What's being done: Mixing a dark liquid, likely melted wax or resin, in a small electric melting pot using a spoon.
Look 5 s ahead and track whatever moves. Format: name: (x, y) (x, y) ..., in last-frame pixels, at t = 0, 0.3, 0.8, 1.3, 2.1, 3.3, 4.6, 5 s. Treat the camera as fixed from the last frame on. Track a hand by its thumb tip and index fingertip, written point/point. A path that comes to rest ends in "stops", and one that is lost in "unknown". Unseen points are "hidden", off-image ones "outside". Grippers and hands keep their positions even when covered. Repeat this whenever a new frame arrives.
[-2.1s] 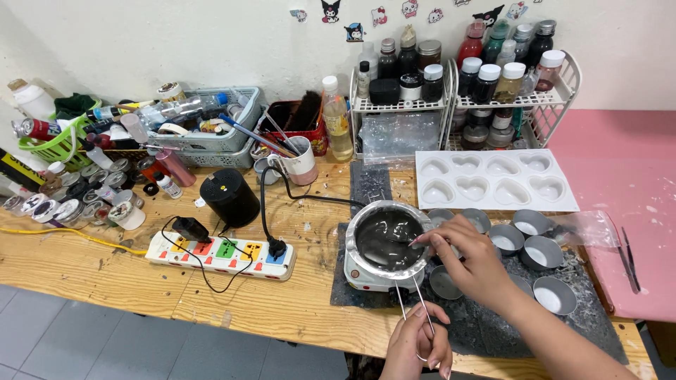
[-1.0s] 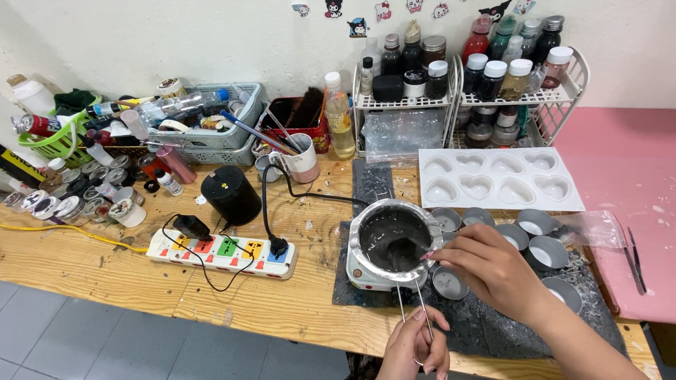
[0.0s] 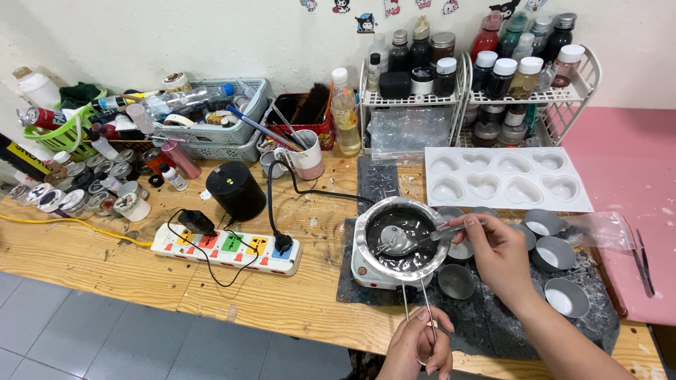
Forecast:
metal spoon: (420, 236) (421, 237) (421, 238) (427, 218) (401, 220) (404, 217) stops
metal tweezers: (643, 264) (643, 264) (643, 264) (643, 264) (643, 264) (657, 279) (435, 240) (467, 233)
left hand: (422, 308)/(444, 328) (420, 308)/(444, 328) (423, 307)/(445, 324) (381, 336)/(391, 318) (410, 196)/(398, 177) (409, 192)/(407, 188) (407, 189)/(403, 185) (407, 190)/(403, 183)
right hand: (467, 220)/(452, 223) (471, 218)/(455, 220) (469, 220)/(452, 223) (470, 182)/(455, 192) (418, 174)/(403, 172) (660, 301)/(671, 296) (430, 237)/(433, 224) (471, 226)/(475, 209)

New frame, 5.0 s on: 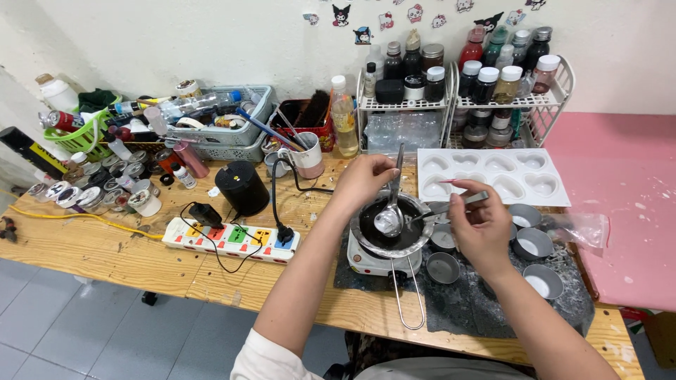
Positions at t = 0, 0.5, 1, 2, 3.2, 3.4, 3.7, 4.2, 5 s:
metal tweezers: (449, 206) (637, 238) (621, 256) (437, 224) (430, 220) (438, 219) (435, 223) (449, 221) (621, 270)
right hand: (452, 199)/(455, 184) (646, 229)/(655, 223) (611, 257)/(618, 249) (428, 228)/(435, 220) (435, 220)/(437, 210) (443, 219)/(444, 209) (440, 222)/(441, 211) (458, 221)/(461, 212) (638, 279)/(638, 271)

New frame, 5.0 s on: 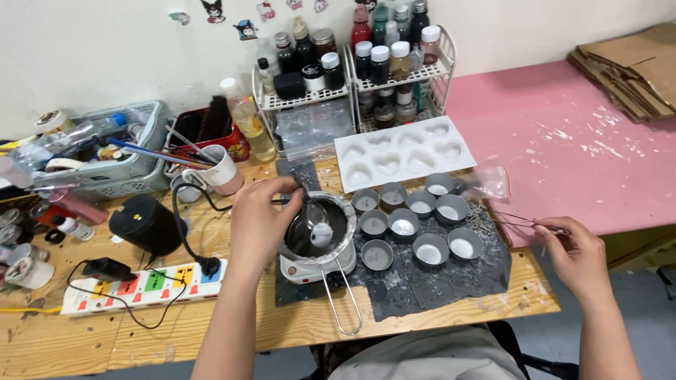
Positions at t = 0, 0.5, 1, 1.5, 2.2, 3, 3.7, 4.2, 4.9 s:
metal spoon: (312, 216) (309, 212) (301, 227) (317, 222) (337, 219) (334, 227) (333, 236) (335, 242) (342, 235)
metal tweezers: (528, 223) (533, 215) (510, 212) (508, 222) stops
left hand: (299, 194)/(294, 188) (298, 206)/(292, 200) (303, 224)/(299, 217) (313, 238)/(303, 220) (346, 290)/(366, 282) (350, 281)/(369, 289) stops
right hand: (542, 229)/(541, 222) (545, 227)/(548, 221) (499, 210)/(505, 201) (327, 226)/(313, 209) (349, 208)/(339, 210) (367, 208)/(353, 212) (372, 242)/(364, 235) (371, 254)/(368, 249) (383, 228)/(373, 226)

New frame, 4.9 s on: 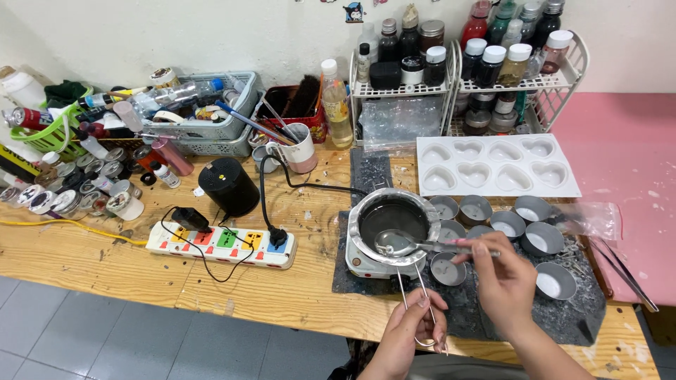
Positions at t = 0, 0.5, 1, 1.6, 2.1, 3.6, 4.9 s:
metal spoon: (425, 246) (616, 254) (621, 251) (419, 233) (405, 241) (410, 272) (608, 240)
right hand: (474, 249)/(461, 245) outside/(666, 295) (656, 294)/(650, 288) (434, 252)/(426, 239) (448, 228)/(434, 228) (443, 299)/(441, 294) (662, 292)/(645, 284)

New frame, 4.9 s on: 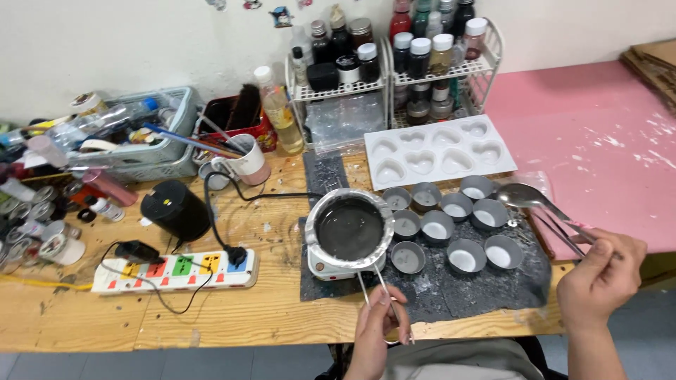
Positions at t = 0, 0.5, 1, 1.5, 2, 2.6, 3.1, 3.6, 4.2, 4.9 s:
metal spoon: (549, 209) (369, 220) (365, 225) (375, 231) (371, 235) (377, 215) (381, 229) (371, 218) (380, 231) (373, 225)
right hand: (599, 249)/(584, 244) (386, 226)/(376, 217) (402, 199)/(389, 202) (395, 235)/(386, 226) (411, 208)/(397, 213) (413, 206)/(402, 202) (400, 218)/(388, 218) (416, 200)/(403, 200) (405, 218)/(392, 219) (393, 230)/(382, 220)

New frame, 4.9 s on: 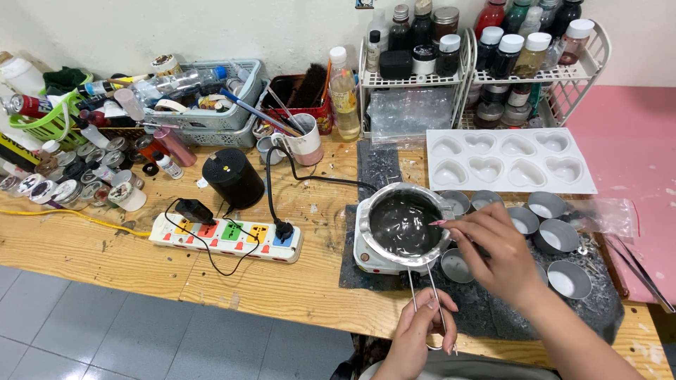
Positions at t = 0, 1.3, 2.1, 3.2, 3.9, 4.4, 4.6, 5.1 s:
metal spoon: (433, 225) (433, 232) (422, 226) (414, 260) (423, 247) (576, 230) (637, 250) (653, 249)
left hand: (433, 299)/(451, 310) (427, 299)/(448, 308) (427, 298)/(447, 308) (424, 298)/(445, 308) (427, 301)/(445, 310) (419, 298)/(440, 310) stops
right hand: (453, 233)/(444, 220) (463, 218)/(450, 217) (469, 218)/(454, 214) (438, 296)/(439, 288) (464, 262)/(455, 254) (662, 258)/(639, 255) outside outside/(668, 282)

